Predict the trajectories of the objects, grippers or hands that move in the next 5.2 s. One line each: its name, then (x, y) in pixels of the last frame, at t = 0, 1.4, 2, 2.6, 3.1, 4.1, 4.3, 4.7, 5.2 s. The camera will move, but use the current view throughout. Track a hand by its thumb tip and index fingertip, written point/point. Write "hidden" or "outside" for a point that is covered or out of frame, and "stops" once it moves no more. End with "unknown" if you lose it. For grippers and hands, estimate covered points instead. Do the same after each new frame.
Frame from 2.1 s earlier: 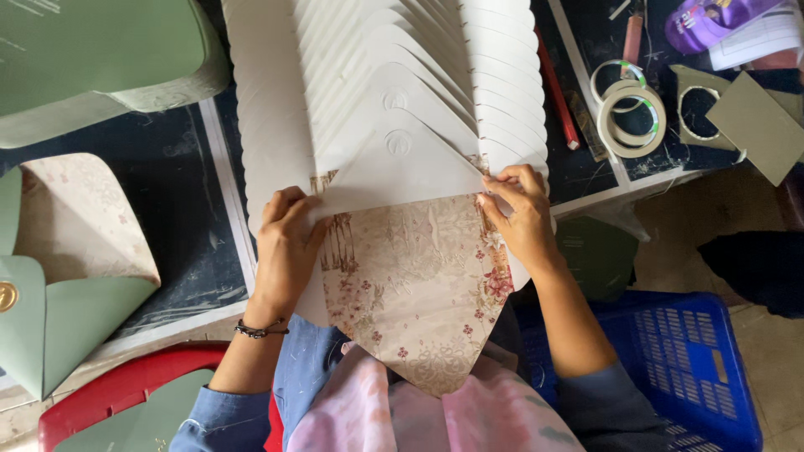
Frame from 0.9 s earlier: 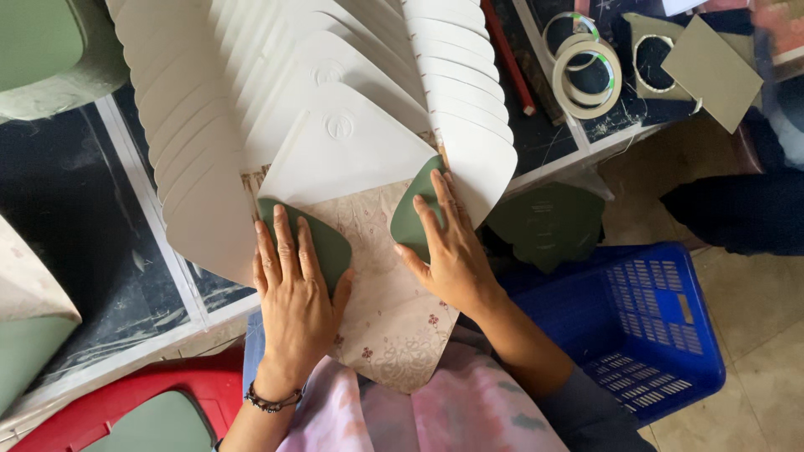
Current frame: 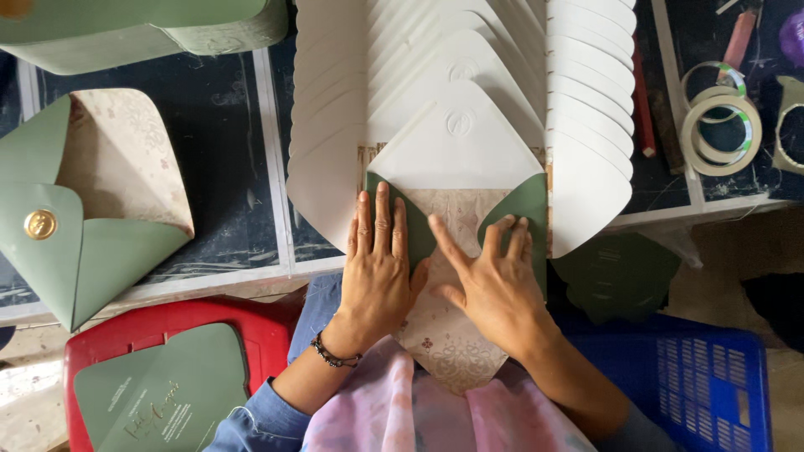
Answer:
green envelope with floral lining: (452, 245) (453, 238) (389, 218) (95, 183) stops
green envelope with floral lining: hidden (455, 152) (491, 197) (452, 217) (453, 228) (451, 235) (455, 235) (450, 234) (448, 237)
left hand: (431, 272)/(401, 210) (458, 251)/(460, 189) (286, 223)/(279, 206) unknown
right hand: (445, 291)/(442, 225) (436, 243)/(467, 173) (604, 218)/(636, 214) (619, 240)/(638, 236) (533, 185)/(548, 166) (550, 206)/(566, 182) (595, 231)/(655, 207) (475, 254)/(508, 210) (475, 255)/(513, 203)

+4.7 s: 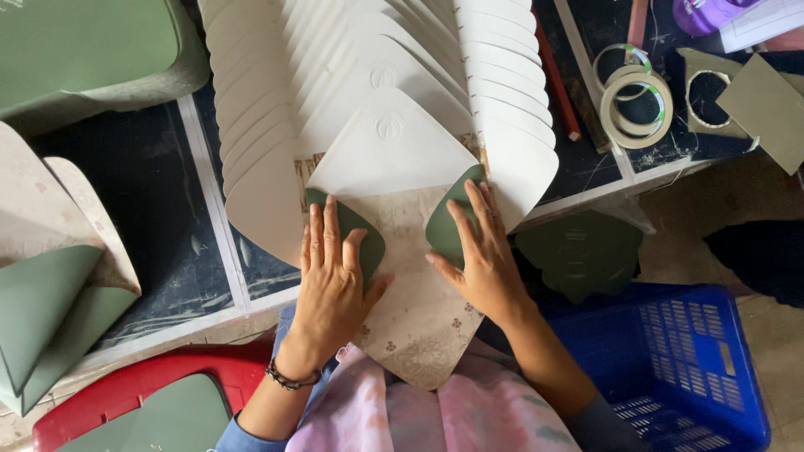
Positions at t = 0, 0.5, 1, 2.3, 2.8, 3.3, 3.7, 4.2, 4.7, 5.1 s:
green envelope with floral lining: (402, 245) (402, 247) (403, 246) (401, 238) (228, 185) (1, 262) stops
green envelope with floral lining: hidden hidden hidden (385, 153) (415, 202) (404, 231) stops
left hand: (391, 285)/(361, 239) (387, 277)/(355, 223) (376, 267)/(344, 217) (384, 239)/(345, 187) (322, 231)/(306, 216) (58, 250)/(42, 238) (331, 207)/(309, 175) (322, 206)/(301, 188) (314, 215)/(311, 194) (271, 259)/(220, 226)
right hand: (428, 260)/(451, 212) (430, 260)/(457, 205) (390, 310)/(385, 254) (416, 236)/(440, 175) (544, 187)/(559, 186) (535, 229)/(553, 238) (474, 181)/(481, 154) (470, 176)/(477, 156) (471, 179)/(476, 160) (539, 200)/(576, 164)

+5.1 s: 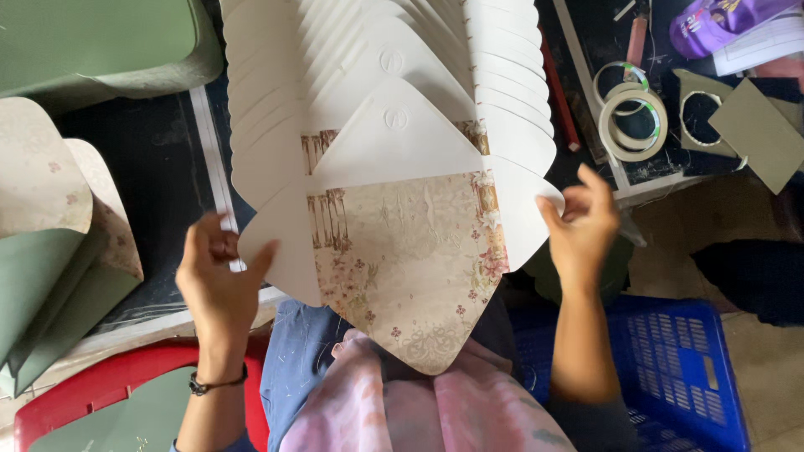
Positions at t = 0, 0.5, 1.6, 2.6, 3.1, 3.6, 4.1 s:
green envelope with floral lining: (404, 232) (404, 236) (405, 237) (404, 232) (406, 250) (16, 252) (25, 242)
green envelope with floral lining: hidden hidden hidden (392, 150) (392, 150) (402, 184) (397, 213)
left hand: (276, 253)/(227, 217) (385, 267)/(358, 214) (383, 263)/(358, 216) (415, 247)/(416, 193) (377, 241)/(354, 206) outside (314, 204)/(302, 162)
right hand: (539, 207)/(576, 173) (434, 246)/(457, 205) (393, 296)/(383, 225) (403, 233)/(412, 187) (468, 208)/(476, 183) (531, 180)/(533, 202) (546, 227)/(559, 243)

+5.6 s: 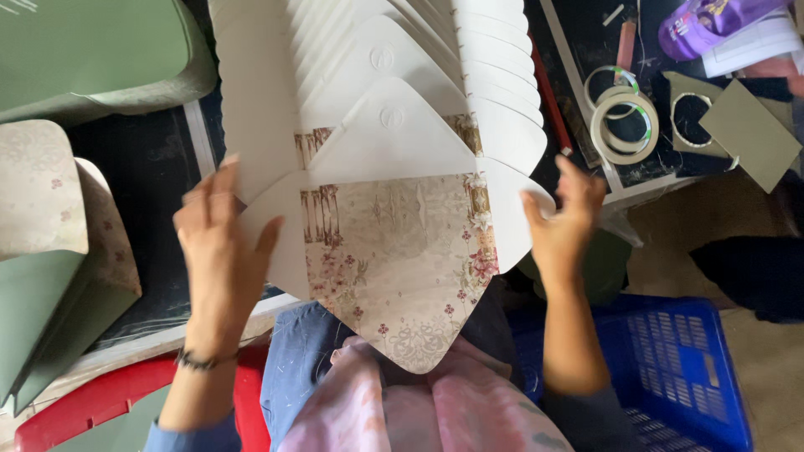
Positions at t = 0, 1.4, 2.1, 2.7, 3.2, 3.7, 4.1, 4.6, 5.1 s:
green envelope with floral lining: (400, 232) (403, 240) (399, 243) (397, 231) (398, 232) (235, 183) outside outside outside
green envelope with floral lining: hidden hidden (391, 139) (391, 139) (391, 139) (401, 188) (386, 185) (387, 193) (401, 199)
left hand: (275, 232)/(241, 178) (380, 259)/(350, 210) (393, 190)/(394, 161) (412, 255)/(427, 207) (372, 235)/(335, 182) (205, 252)/(187, 230) outside (332, 190)/(303, 118) (325, 181)/(302, 159)
right hand: (522, 203)/(554, 172) (424, 255)/(451, 208) (368, 309)/(361, 244) (424, 255)/(419, 242) (421, 232)/(443, 175) (527, 197)/(535, 192) (518, 190)/(519, 212) (484, 168)/(488, 148) (468, 161)/(474, 141)

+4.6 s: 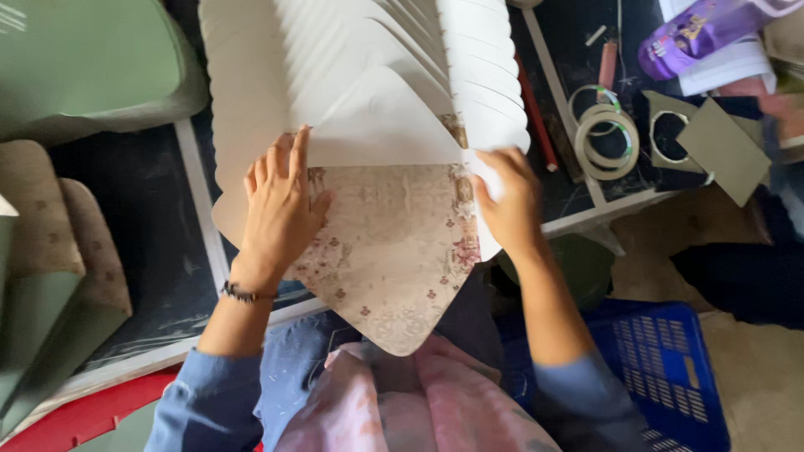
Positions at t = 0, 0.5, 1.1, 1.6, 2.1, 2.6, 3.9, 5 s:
green envelope with floral lining: (383, 216) (396, 221) (389, 218) (392, 220) (393, 229) (397, 231) stops
left hand: (327, 206)/(300, 137) (320, 196)/(298, 175) (304, 220)/(296, 183) (342, 267)/(333, 224) (375, 263)/(341, 213) (375, 262)/(341, 211) (370, 263)/(340, 212) (350, 199)/(322, 147)
right hand: (476, 184)/(480, 165) (461, 176)/(467, 158) (469, 182)/(472, 162) (442, 235)/(449, 200) (418, 242)/(437, 202) (419, 240)/(437, 203) (442, 212)/(464, 169) (367, 309)/(360, 253)

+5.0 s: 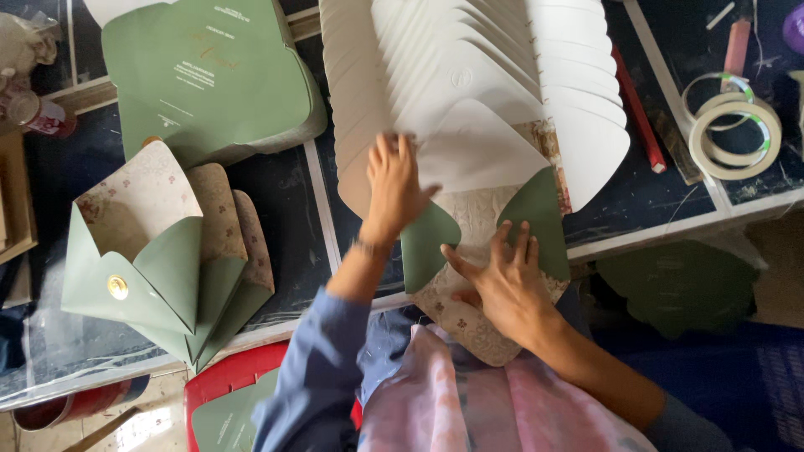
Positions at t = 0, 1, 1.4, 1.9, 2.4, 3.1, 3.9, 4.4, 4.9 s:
green envelope with floral lining: (485, 239) (479, 234) (473, 251) (141, 233) (138, 225) stops
green envelope with floral lining: hidden (468, 154) (472, 162) (478, 183) (494, 234) (487, 234) stops
left hand: (440, 204)/(416, 160) (456, 239)/(424, 190) (429, 231)/(419, 210) (127, 280)/(104, 319) (422, 212)/(398, 168) (409, 208)/(399, 193) (410, 250)/(397, 222) (467, 260)/(435, 213) (467, 260)/(436, 214)
right hand: (455, 305)/(448, 254) (486, 235)/(508, 183) (569, 207)/(570, 197) (604, 182)/(606, 200) (632, 224)/(639, 244) (554, 179)/(556, 167) (563, 220)/(573, 198) (506, 239)/(529, 200) (506, 241)/(528, 203)

